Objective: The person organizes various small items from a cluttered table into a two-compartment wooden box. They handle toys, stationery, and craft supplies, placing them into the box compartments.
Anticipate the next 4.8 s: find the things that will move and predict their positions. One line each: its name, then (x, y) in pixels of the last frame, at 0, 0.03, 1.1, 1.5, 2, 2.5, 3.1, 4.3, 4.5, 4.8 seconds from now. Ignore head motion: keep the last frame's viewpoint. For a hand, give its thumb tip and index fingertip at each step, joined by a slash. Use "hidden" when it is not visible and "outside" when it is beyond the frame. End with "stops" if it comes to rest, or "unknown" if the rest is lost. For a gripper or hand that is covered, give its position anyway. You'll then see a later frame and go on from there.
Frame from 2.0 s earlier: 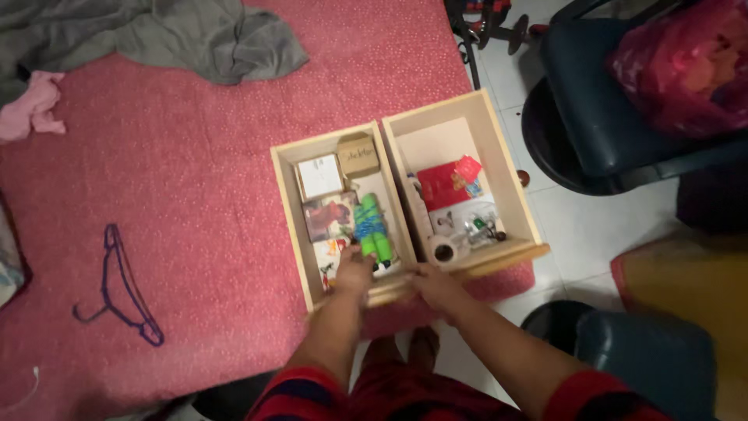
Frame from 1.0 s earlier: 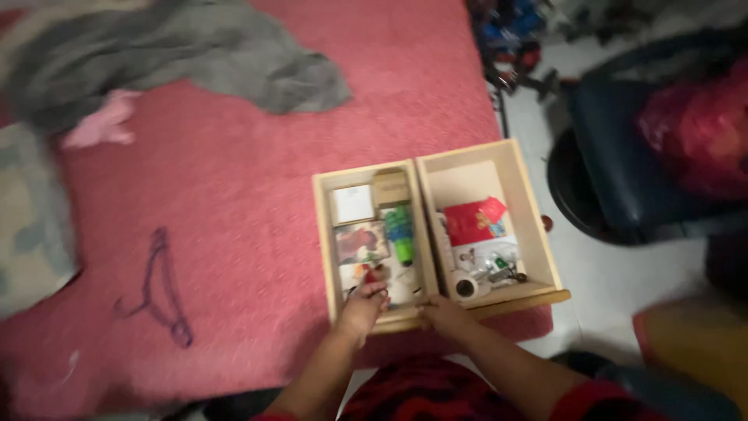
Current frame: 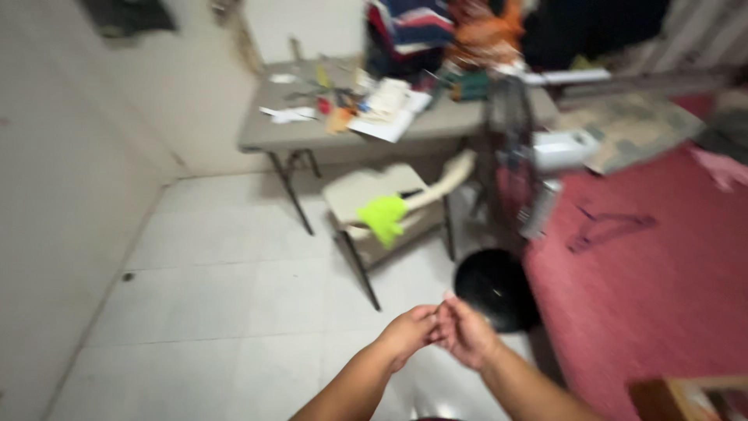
orange-handled scissors: hidden hidden (382, 108) (382, 108) (382, 108) (364, 114) (356, 113) (334, 98) (333, 102) (336, 110)
bunch of pens and pencils: hidden hidden (382, 102) (382, 102) (382, 102) (382, 102) (375, 105) (356, 105) stops
single popsicle stick: hidden hidden hidden hidden hidden hidden hidden (332, 75) (332, 80) (332, 92)
left hand: (435, 319)/(447, 314) (421, 315)/(433, 310) (255, 160)/(268, 162) (274, 124)/(287, 128) (322, 117)/(329, 120) (356, 106)/(355, 107) (346, 95)/(350, 97) (332, 70)/(339, 76) (332, 74)/(340, 80) (335, 87)/(341, 89)
right hand: (448, 295)/(445, 319) (431, 293)/(426, 314) (282, 161)/(280, 163) (285, 125)/(273, 135) (327, 136)/(325, 144) (346, 120)/(346, 128) (355, 100)/(360, 99) (335, 86)/(334, 90) (332, 87)/(334, 90) (335, 92)/(338, 94)

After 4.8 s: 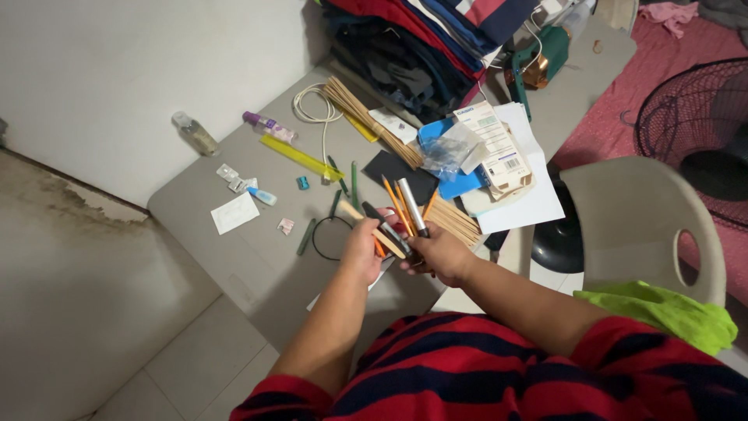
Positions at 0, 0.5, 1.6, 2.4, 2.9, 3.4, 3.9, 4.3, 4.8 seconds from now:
orange-handled scissors: (379, 247) hidden (407, 223) (391, 262) (380, 288) (421, 272) hidden hidden hidden
bunch of pens and pencils: (404, 218) (428, 204) (463, 195) (407, 254) (390, 272) (431, 238) (608, 326) outside outside
flat black case: (399, 177) (399, 177) (399, 177) (399, 177) (398, 177) (459, 169) (705, 342) outside outside
left hand: (375, 218)/(384, 213) (395, 222)/(401, 226) (409, 195)/(420, 189) (394, 216)/(407, 213) (388, 259)/(388, 245) (444, 242)/(451, 226) (672, 360)/(661, 348) outside outside
right hand: (410, 239)/(404, 234) (431, 227)/(429, 222) (471, 220)/(478, 214) (418, 217)/(425, 234) (417, 205)/(421, 195) (495, 208)/(488, 206) outside/(745, 402) outside outside

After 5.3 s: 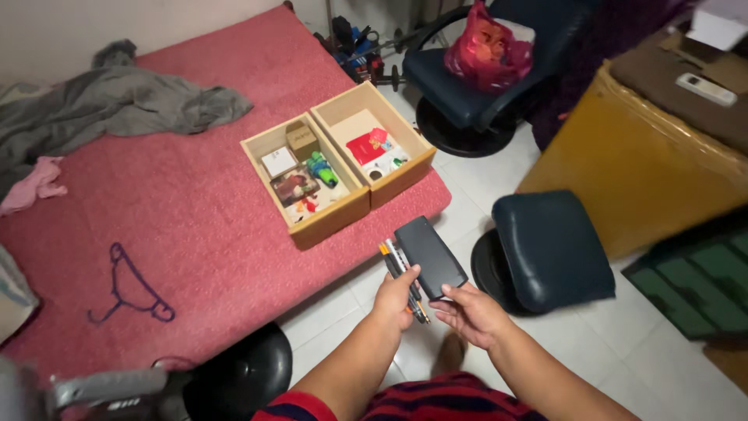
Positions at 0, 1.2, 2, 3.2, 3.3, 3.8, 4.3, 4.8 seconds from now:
bunch of pens and pencils: (403, 281) (371, 128) (372, 111) (368, 112) (373, 114) (373, 119) (365, 116) (365, 116)
flat black case: (430, 257) (392, 111) (394, 88) (387, 92) (388, 91) (382, 91) (359, 111) (359, 111)
left hand: (416, 266)/(410, 267) (379, 136)/(376, 140) (373, 127)/(371, 126) (364, 128)/(369, 124) (365, 127)/(370, 126) (365, 134)/(365, 131) (372, 144)/(354, 140) (383, 142)/(381, 138)
right hand: (447, 285)/(445, 283) (409, 124)/(406, 124) (415, 106)/(413, 109) (409, 109)/(406, 110) (410, 109)/(407, 110) (404, 106)/(402, 108) (383, 133)/(382, 137) (393, 143)/(387, 145)

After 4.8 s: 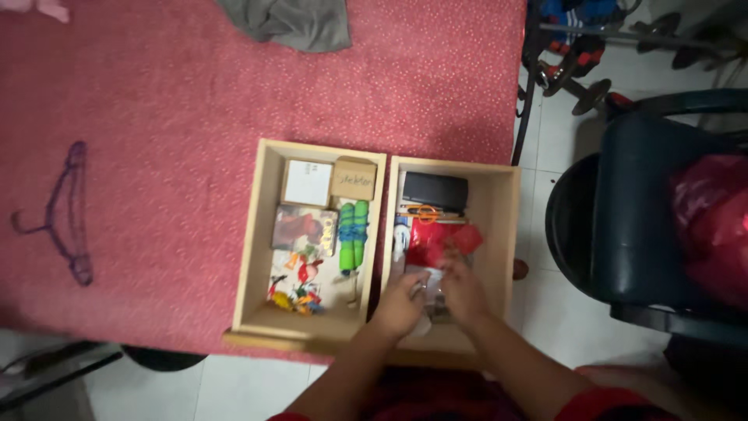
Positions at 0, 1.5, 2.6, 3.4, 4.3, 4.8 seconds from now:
left hand: (420, 294)/(425, 278) outside outside outside outside outside
right hand: (445, 279)/(437, 271) outside outside outside outside outside

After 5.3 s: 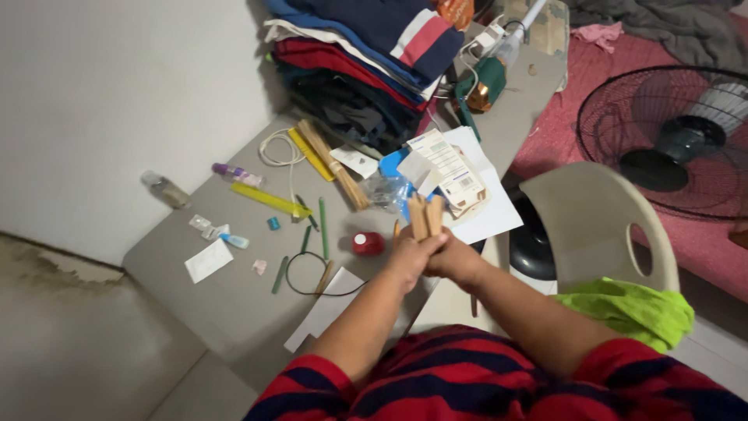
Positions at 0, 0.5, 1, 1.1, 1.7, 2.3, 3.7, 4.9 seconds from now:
bunch of popsicle sticks: (424, 219) (431, 204) (449, 219) (448, 219) (459, 225) outside outside outside
bundle of long bamboo skewers: (333, 165) (333, 165) (336, 152) (335, 153) (328, 125) outside outside outside
left hand: (440, 235)/(440, 226) (439, 212)/(434, 198) (374, 184)/(346, 163) (373, 182)/(346, 165) (346, 182)/(338, 154) outside outside outside
right hand: (417, 264)/(411, 240) (420, 246)/(420, 234) (432, 250)/(435, 241) (431, 249)/(434, 241) (441, 257)/(444, 248) outside outside outside

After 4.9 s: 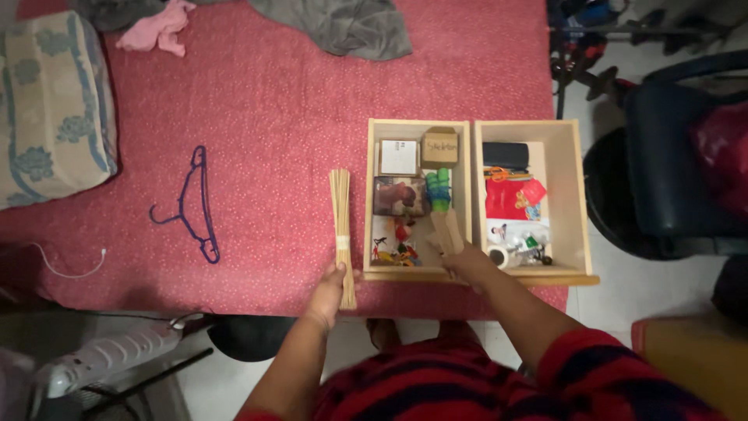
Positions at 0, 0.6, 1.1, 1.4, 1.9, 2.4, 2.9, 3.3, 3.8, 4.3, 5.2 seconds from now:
bunch of popsicle sticks: (448, 234) (429, 248) (417, 258) (399, 255) (410, 261) (407, 260) (418, 266) stops
bundle of long bamboo skewers: (342, 239) (350, 236) (364, 229) (367, 231) (365, 231) (371, 222) (381, 196) (377, 197) stops
left hand: (341, 265)/(350, 261) (353, 253)/(357, 245) (363, 245)/(366, 237) (366, 246)/(368, 238) (366, 245)/(368, 238) (372, 247)/(368, 233) (389, 218)/(378, 206) (402, 227)/(395, 210) (511, 235)/(526, 230) (508, 211)/(511, 203) (569, 267)/(568, 255)
right hand: (443, 263)/(444, 255) (427, 246)/(427, 239) (430, 250)/(431, 246) (419, 254)/(416, 248) (429, 256)/(424, 254) (428, 259)/(424, 256) (442, 259)/(434, 251) (440, 257)/(436, 248) (516, 226)/(512, 225) (559, 190)/(549, 187) (568, 195)/(540, 202)

